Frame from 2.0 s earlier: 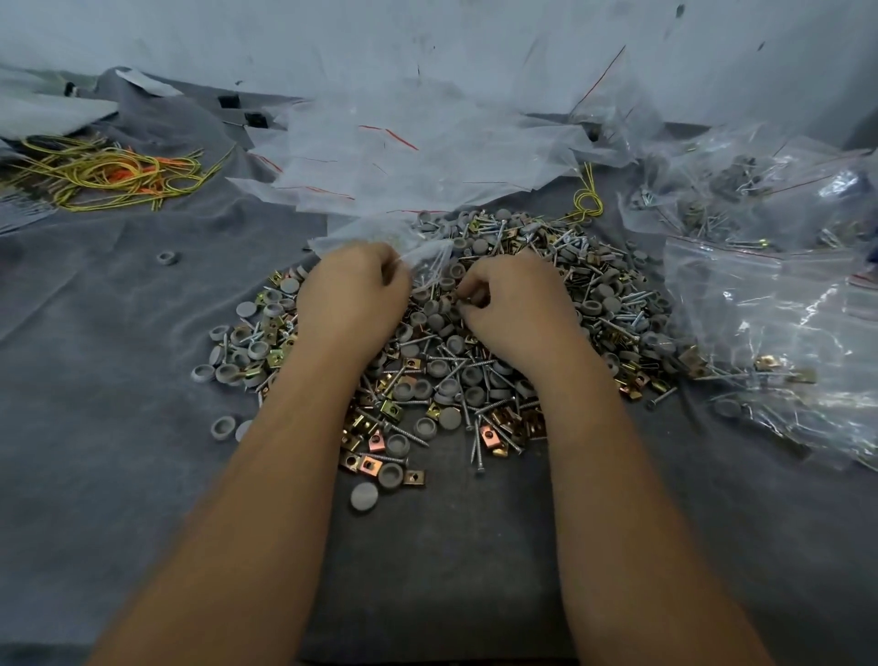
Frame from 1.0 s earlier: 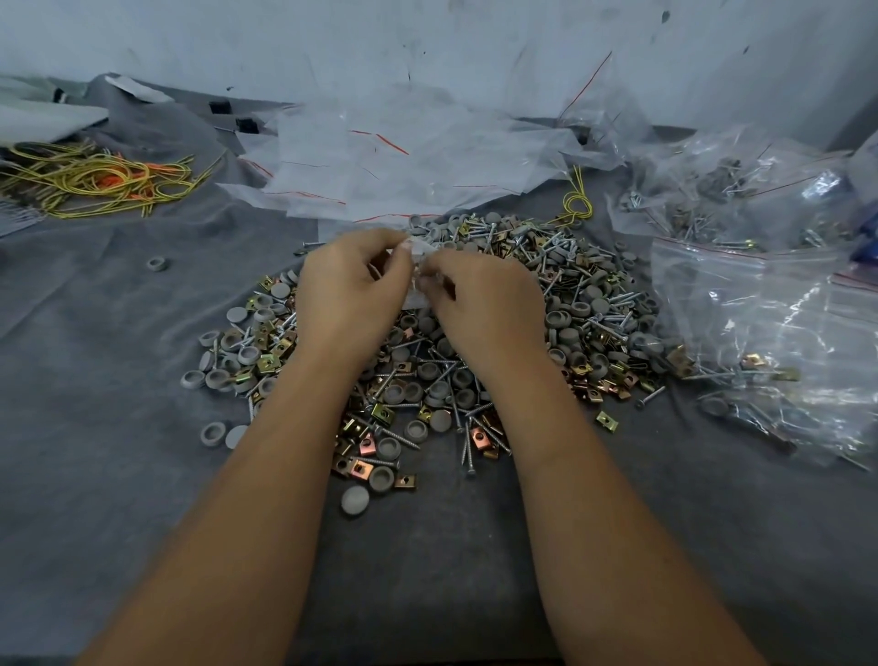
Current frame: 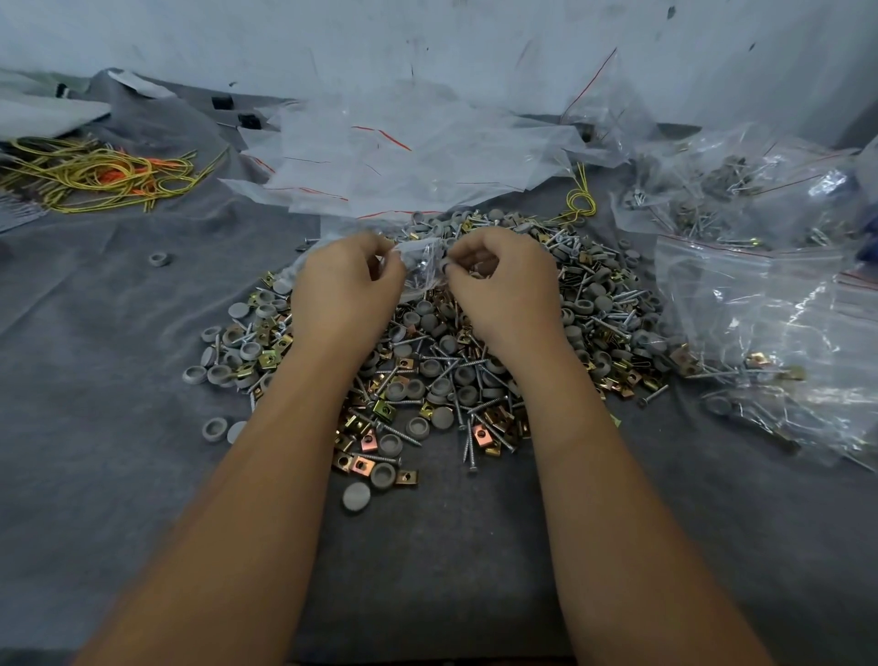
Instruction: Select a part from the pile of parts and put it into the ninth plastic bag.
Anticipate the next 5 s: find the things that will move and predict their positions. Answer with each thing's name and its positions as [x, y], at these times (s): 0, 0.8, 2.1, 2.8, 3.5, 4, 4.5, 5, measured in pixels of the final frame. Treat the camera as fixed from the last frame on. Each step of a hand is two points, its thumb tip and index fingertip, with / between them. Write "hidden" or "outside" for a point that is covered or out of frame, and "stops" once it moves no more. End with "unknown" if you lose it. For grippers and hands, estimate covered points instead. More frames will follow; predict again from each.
clear zip bag with red seal line: [416, 264] [408, 249] [416, 251] [424, 267] [409, 249] [416, 250] [426, 258] [403, 249]
left hand: [391, 247]/[398, 260] [387, 237]/[395, 255] [414, 250]/[420, 266] [421, 253]/[441, 261] [391, 240]/[407, 245] [400, 243]/[413, 249] [410, 242]/[420, 235] [371, 236]/[376, 231]
right hand: [447, 264]/[441, 254] [430, 288]/[428, 283] [442, 271]/[448, 250] [436, 265]/[431, 249] [461, 285]/[448, 287] [454, 265]/[451, 262] [442, 256]/[440, 246] [421, 307]/[411, 301]

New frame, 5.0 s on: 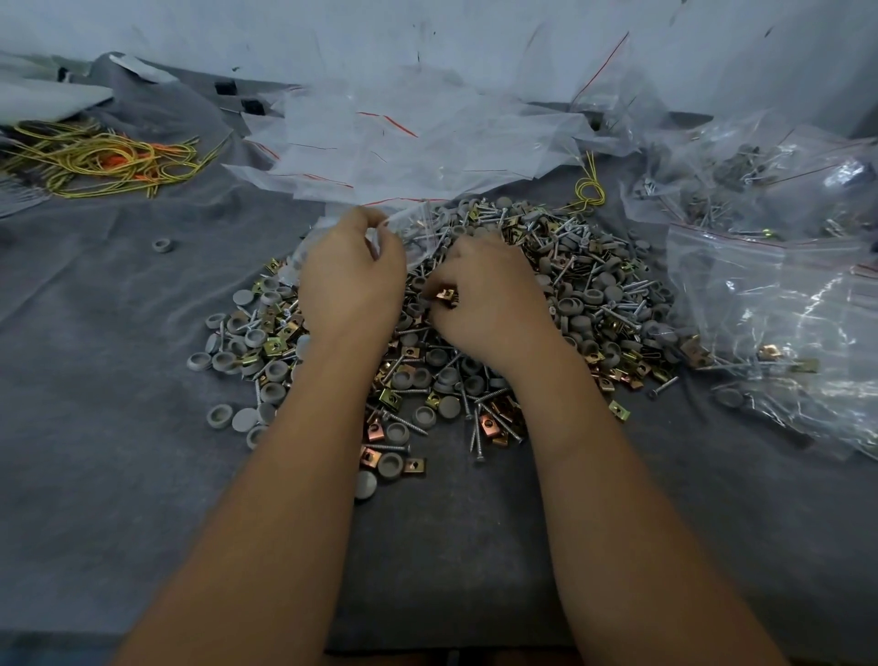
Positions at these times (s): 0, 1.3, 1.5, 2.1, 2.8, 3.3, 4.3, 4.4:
clear zip bag with red seal line: [410, 236] [410, 233] [411, 234] [419, 239] [427, 243] [399, 219] [415, 234] [416, 235]
copper square clip nut: hidden [445, 293] [450, 290] [459, 235] hidden hidden hidden hidden
left hand: [377, 222]/[383, 217] [380, 225]/[397, 231] [384, 224]/[398, 241] [395, 224]/[404, 235] [410, 228]/[422, 248] [364, 211]/[378, 234] [389, 221]/[401, 243] [390, 223]/[402, 241]
right hand: [427, 295]/[417, 289] [458, 264]/[441, 256] [445, 286]/[443, 273] [469, 241]/[462, 218] [445, 246]/[433, 233] [476, 260]/[455, 250] [460, 263]/[451, 245] [471, 263]/[457, 236]

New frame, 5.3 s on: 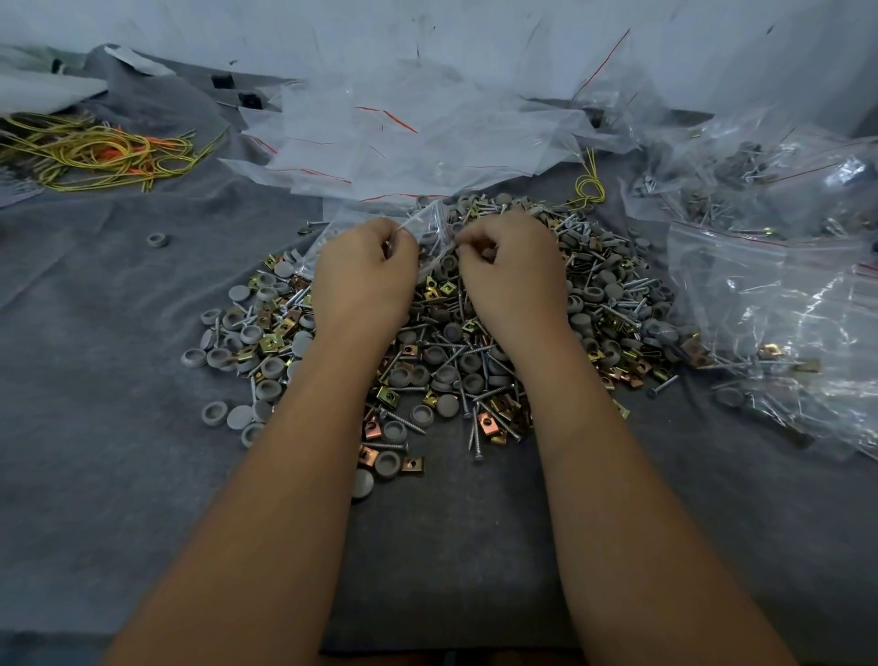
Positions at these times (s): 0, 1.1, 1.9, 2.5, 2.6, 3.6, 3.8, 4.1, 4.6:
clear zip bag with red seal line: [423, 238] [424, 237] [406, 226] [413, 230] stops
left hand: [401, 226]/[408, 255] [404, 229]/[400, 268] [377, 220]/[393, 239] [387, 228]/[395, 248] [387, 228]/[395, 248] [379, 214]/[390, 239] [378, 215]/[386, 246] [381, 216]/[384, 251] [386, 221]/[393, 250]
right hand: [466, 239]/[451, 236] [469, 257]/[457, 246] [470, 249]/[437, 240] [458, 287]/[413, 277] [458, 288]/[419, 274] [488, 251]/[463, 233] [477, 279]/[439, 286] [449, 286]/[433, 268] [445, 291]/[440, 288]

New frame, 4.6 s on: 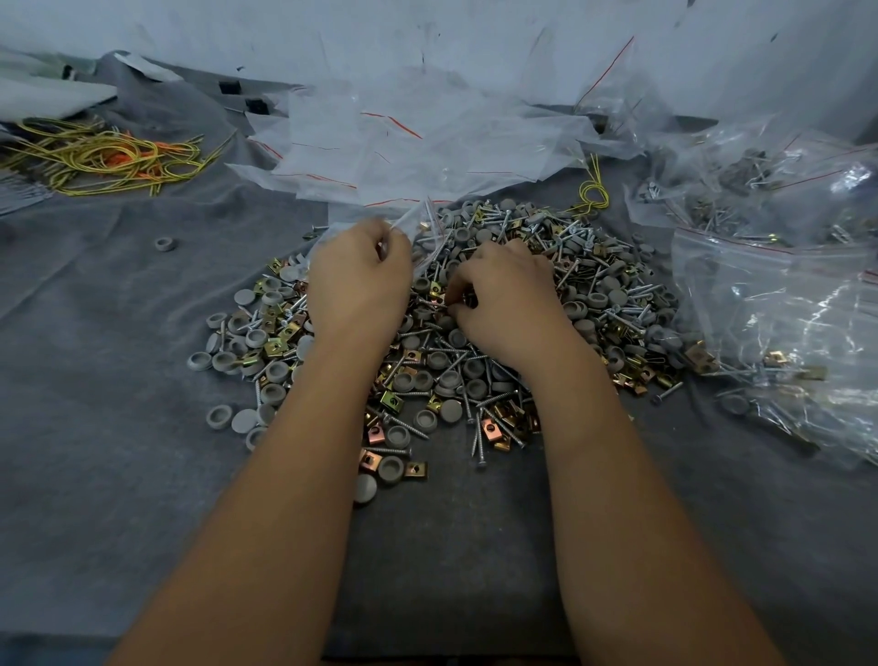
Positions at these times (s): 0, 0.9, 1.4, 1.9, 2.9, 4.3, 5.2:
silver screw: hidden hidden hidden hidden hidden [415, 332] [439, 251]
left hand: [390, 226]/[397, 255] [417, 235]/[423, 256] [375, 222]/[389, 238] [384, 223]/[394, 243] [371, 223]/[391, 239] [374, 225]/[384, 246] [403, 223]/[417, 233]
right hand: [449, 296]/[444, 293] [457, 255]/[445, 241] [426, 328]/[424, 320] [446, 276]/[450, 284] [473, 271]/[448, 275] [426, 327]/[419, 324] [455, 261]/[453, 256]

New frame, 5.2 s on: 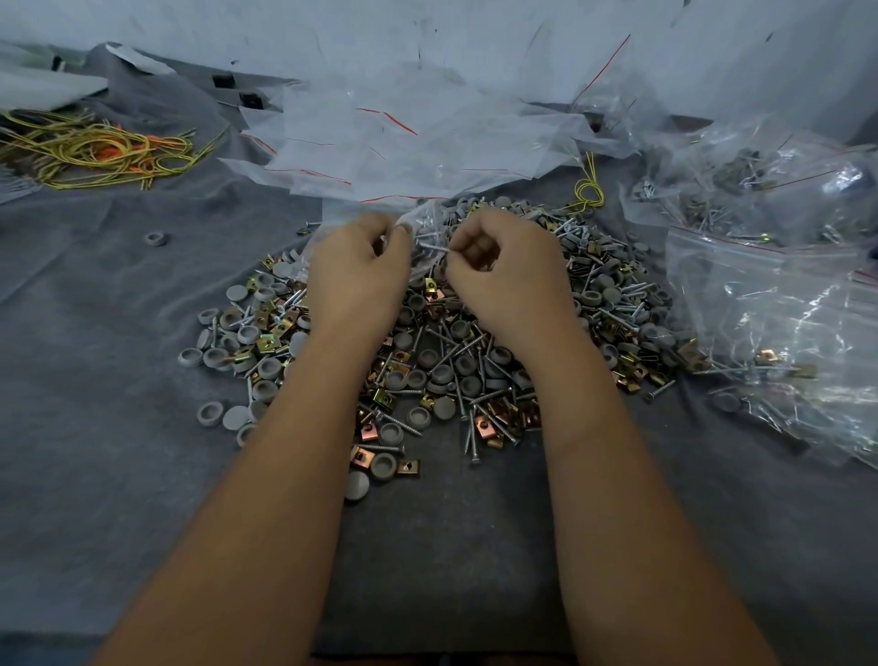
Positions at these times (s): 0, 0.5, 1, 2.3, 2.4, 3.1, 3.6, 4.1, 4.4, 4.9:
clear zip bag with red seal line: [418, 239] [433, 244] [398, 229] [406, 235] [407, 234] [418, 241] [408, 235] [410, 235] [411, 236] [427, 242]
silver screw: hidden hidden [453, 351] [453, 351] [453, 351] [453, 351] [453, 351] [446, 354] [447, 312] [446, 249]
left hand: [397, 219]/[412, 230] [415, 228]/[431, 236] [361, 216]/[374, 238] [374, 221]/[385, 245] [374, 220]/[388, 242] [391, 218]/[410, 225] [376, 216]/[388, 238] [380, 216]/[399, 231] [382, 219]/[403, 230] [410, 221]/[420, 225]
right hand: [450, 258]/[448, 253] [445, 258]/[444, 255] [487, 265]/[458, 260] [471, 269]/[467, 270] [470, 249]/[467, 252] [456, 234]/[441, 219] [470, 289]/[451, 307] [459, 333]/[446, 330] [450, 306]/[438, 312] [460, 254]/[451, 243]

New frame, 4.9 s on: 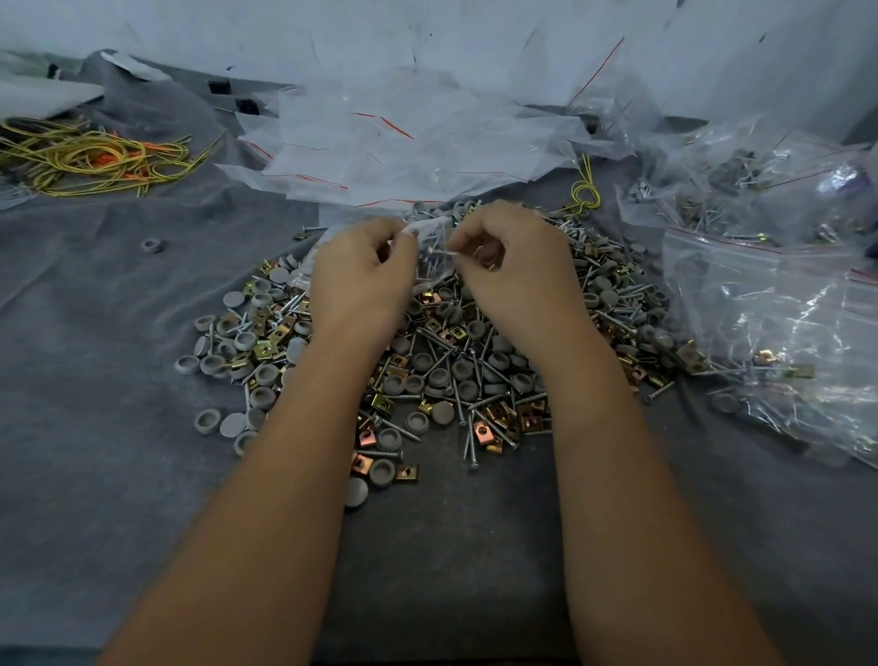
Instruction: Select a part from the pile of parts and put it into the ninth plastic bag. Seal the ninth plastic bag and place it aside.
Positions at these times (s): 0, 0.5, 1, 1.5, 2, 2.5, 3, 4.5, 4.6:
clear zip bag with red seal line: [424, 246] [427, 263] [444, 241] [470, 231] [446, 240] [435, 251] [445, 255] [458, 284] [458, 285]
left hand: [406, 225]/[417, 229] [410, 228]/[438, 235] [408, 186]/[439, 196] [436, 207]/[459, 204] [392, 180]/[397, 177] [378, 176]/[382, 172] [405, 188]/[408, 196] [466, 250]/[464, 247] [468, 251]/[467, 246]
right hand: [457, 258]/[447, 247] [480, 268]/[439, 203] [481, 213]/[483, 211] [514, 197]/[525, 187] [506, 189]/[504, 183] [485, 205]/[491, 195] [472, 217]/[478, 208] [462, 231]/[460, 221] [462, 234]/[456, 228]

